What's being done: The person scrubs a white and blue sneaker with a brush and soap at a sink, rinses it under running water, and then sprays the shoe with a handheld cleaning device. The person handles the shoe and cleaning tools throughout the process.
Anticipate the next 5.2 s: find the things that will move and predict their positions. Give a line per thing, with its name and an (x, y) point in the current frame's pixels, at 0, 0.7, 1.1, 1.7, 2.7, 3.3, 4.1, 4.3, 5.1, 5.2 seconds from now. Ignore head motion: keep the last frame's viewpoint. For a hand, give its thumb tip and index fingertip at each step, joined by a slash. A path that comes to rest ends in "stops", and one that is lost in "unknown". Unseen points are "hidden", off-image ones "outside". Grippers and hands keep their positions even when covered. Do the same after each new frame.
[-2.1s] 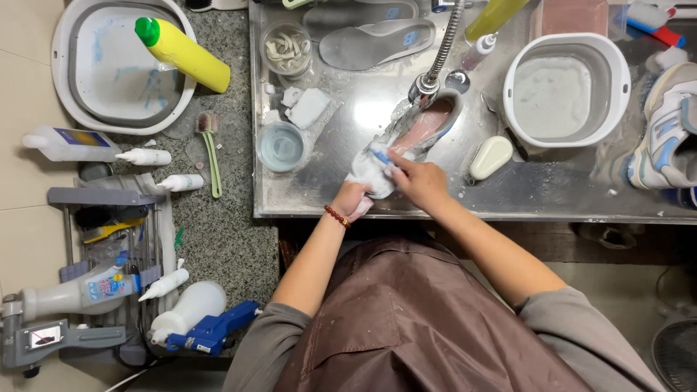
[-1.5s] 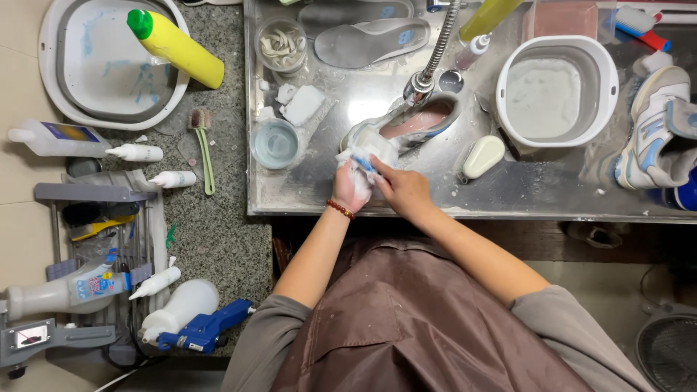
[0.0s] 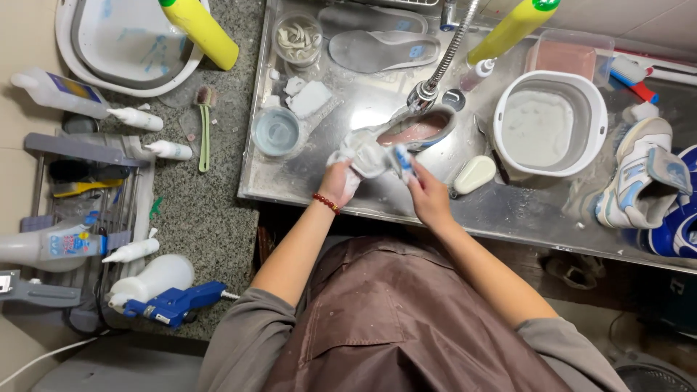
white and blue sneaker: (396, 139) (382, 152) (400, 175) (399, 190) (402, 189) (397, 185) (400, 168) (398, 167) (395, 162) (389, 162)
blue and red scrub brush: (405, 164) (402, 176) (437, 153) (409, 152) (409, 158) (405, 150) (379, 164) (380, 159) (390, 162) (397, 153)
left hand: (352, 155)/(362, 145) (359, 129)/(349, 115) (389, 138)/(392, 132) (385, 160)/(391, 154) (383, 173)/(389, 161) (379, 167)/(385, 168) (358, 146)/(380, 144) (366, 151)/(375, 154) (364, 147)/(371, 145) (364, 147)/(369, 147)
right hand: (408, 178)/(411, 157) (406, 187)/(415, 177) (434, 164)/(441, 151) (413, 158)/(413, 141) (402, 166)/(403, 149) (403, 159)/(412, 148) (382, 169)/(386, 154) (386, 161)/(392, 148) (393, 170)/(396, 155) (399, 167)/(402, 159)

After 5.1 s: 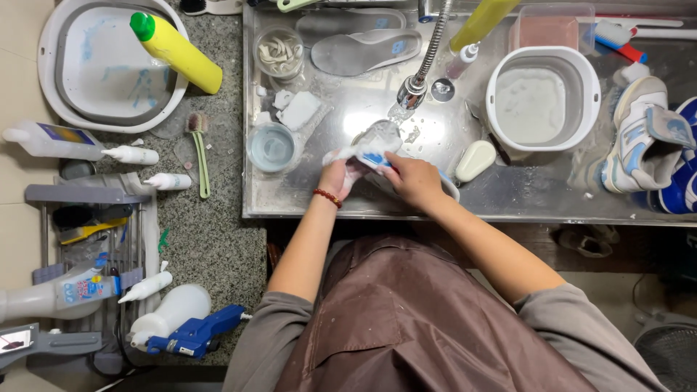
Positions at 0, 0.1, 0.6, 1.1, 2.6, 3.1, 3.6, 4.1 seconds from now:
white and blue sneaker: (386, 159) (380, 160) (382, 159) (390, 164) (372, 171) stops
blue and red scrub brush: (378, 160) (384, 150) (369, 146) (365, 146) (371, 151) (367, 151) (363, 151) (361, 154)
left hand: (352, 148)/(360, 145) (352, 148)/(358, 147) (351, 155)/(354, 152) (359, 160)/(363, 152) (350, 160)/(358, 139) (349, 159)/(357, 141) (347, 160)/(353, 140) (355, 165)/(359, 142)
right hand: (382, 168)/(384, 152) (388, 164)/(391, 155) (374, 161)/(377, 148) (368, 162)/(370, 148) (375, 160)/(368, 146) (374, 161)/(363, 147) (368, 162)/(361, 149) (368, 163)/(358, 150)

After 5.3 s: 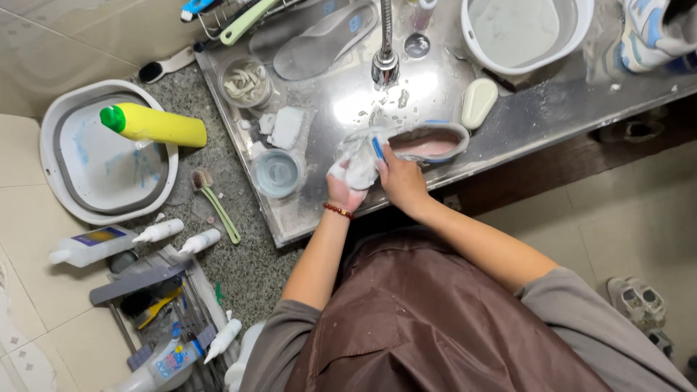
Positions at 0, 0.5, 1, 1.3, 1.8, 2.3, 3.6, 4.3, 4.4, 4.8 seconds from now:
blue and red scrub brush: (379, 150) (378, 154) (377, 157) (363, 165) (366, 164) (385, 168) (358, 163) (392, 143) (385, 144) (371, 133)
left hand: (346, 153)/(364, 143) (339, 161)/(350, 140) (339, 166)/(357, 152) (343, 166)/(363, 155) (344, 170)/(362, 157) (351, 172)/(368, 157) (347, 155)/(363, 149) (375, 162)/(350, 128) (384, 156)/(369, 132) (368, 134)/(359, 126)
right hand: (376, 170)/(380, 154) (375, 176)/(380, 159) (375, 175)/(378, 160) (373, 173)/(373, 158) (375, 175)/(375, 160) (383, 173)/(386, 162) (372, 174)/(366, 156) (398, 155)/(395, 134) (394, 158)/(388, 139) (384, 145)/(370, 128)

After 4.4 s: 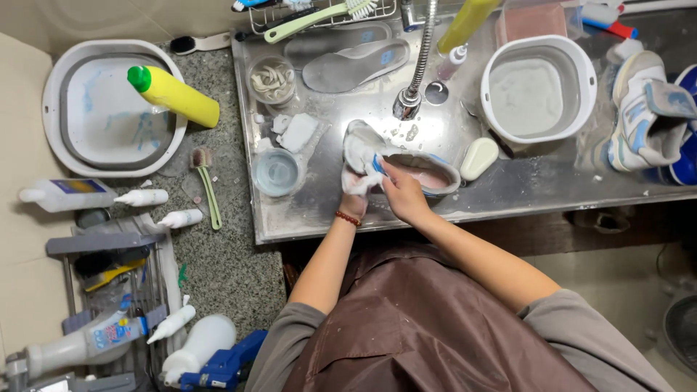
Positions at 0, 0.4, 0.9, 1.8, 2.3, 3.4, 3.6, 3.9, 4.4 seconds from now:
white and blue sneaker: (401, 164) (391, 161) (393, 164) (417, 165) (415, 166) (416, 174) (417, 174) (409, 177) (404, 175)
blue and red scrub brush: (379, 166) (370, 153) (364, 157) (438, 42) (438, 6) hidden hidden hidden (454, 145)
left hand: (376, 176)/(366, 151) (364, 152)/(358, 143) (369, 161)/(367, 153) (389, 130)/(389, 118) (395, 129)/(389, 122) (390, 124)/(392, 118) (386, 122)/(385, 116) (367, 118)/(369, 119) (370, 133)/(372, 128)
right hand: (385, 181)/(382, 161) (378, 166)/(369, 147) (372, 170)/(362, 153) (427, 49)/(418, 53) (422, 17)/(419, 19) (415, 132)/(407, 127) (412, 121)/(404, 127) (400, 123)/(390, 121) (382, 106)/(378, 107)

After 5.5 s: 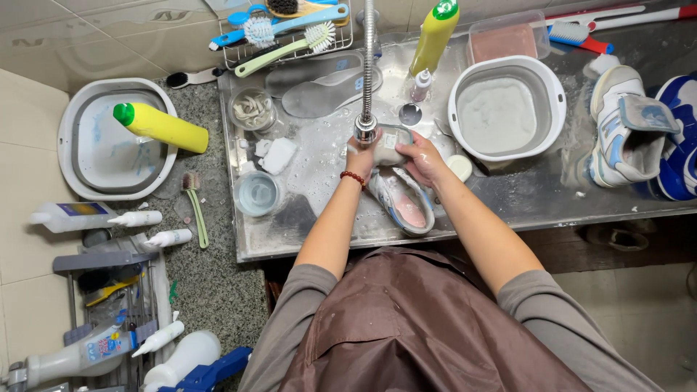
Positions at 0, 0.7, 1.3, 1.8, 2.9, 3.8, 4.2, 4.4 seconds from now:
white and blue sneaker: (400, 189) (396, 193) (393, 200) (396, 199) (397, 194) (374, 187) (349, 175) (346, 164)
left hand: (381, 133)/(378, 129) (357, 126)/(361, 132) (369, 154)/(373, 154) (369, 142)/(369, 147) (369, 149)/(365, 143) (350, 172)/(341, 155) (350, 168)/(316, 138) (351, 175)/(314, 134)
right hand: (397, 144)/(392, 131) (373, 155)/(367, 140) (369, 137)/(366, 142) (379, 138)/(378, 140) (384, 166)/(392, 162) (379, 134)/(375, 139) (390, 146)/(380, 147) (392, 148)/(384, 135)

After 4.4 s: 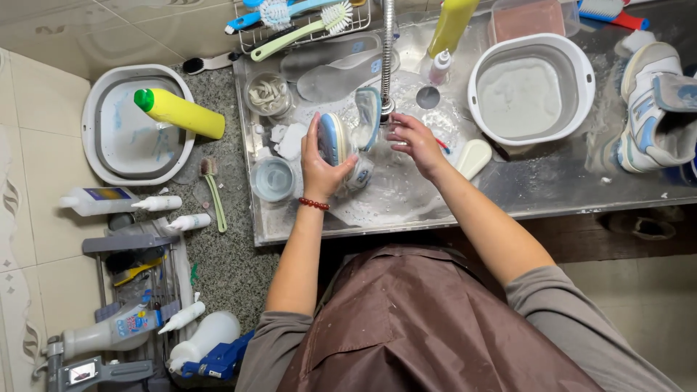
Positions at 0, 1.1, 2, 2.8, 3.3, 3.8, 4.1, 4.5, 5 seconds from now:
white and blue sneaker: (348, 147) (377, 162) (391, 164) (393, 168) (397, 174) (396, 169) (391, 169) (390, 164) (386, 170)
left hand: (354, 158)/(316, 115) (413, 185)/(365, 161) (376, 121)/(373, 134) (369, 120)/(377, 127) (379, 140)/(381, 126) (373, 130)/(376, 122) (372, 117)/(375, 122) (378, 112)/(371, 117) (372, 109)/(372, 116)
right hand: (398, 130)/(391, 116) (396, 120)/(387, 116) (389, 131)/(387, 128) (394, 117)/(385, 115) (407, 137)/(400, 120) (408, 113)/(392, 116) (394, 111)/(389, 117) (392, 112)/(385, 116) (381, 115)/(374, 121)

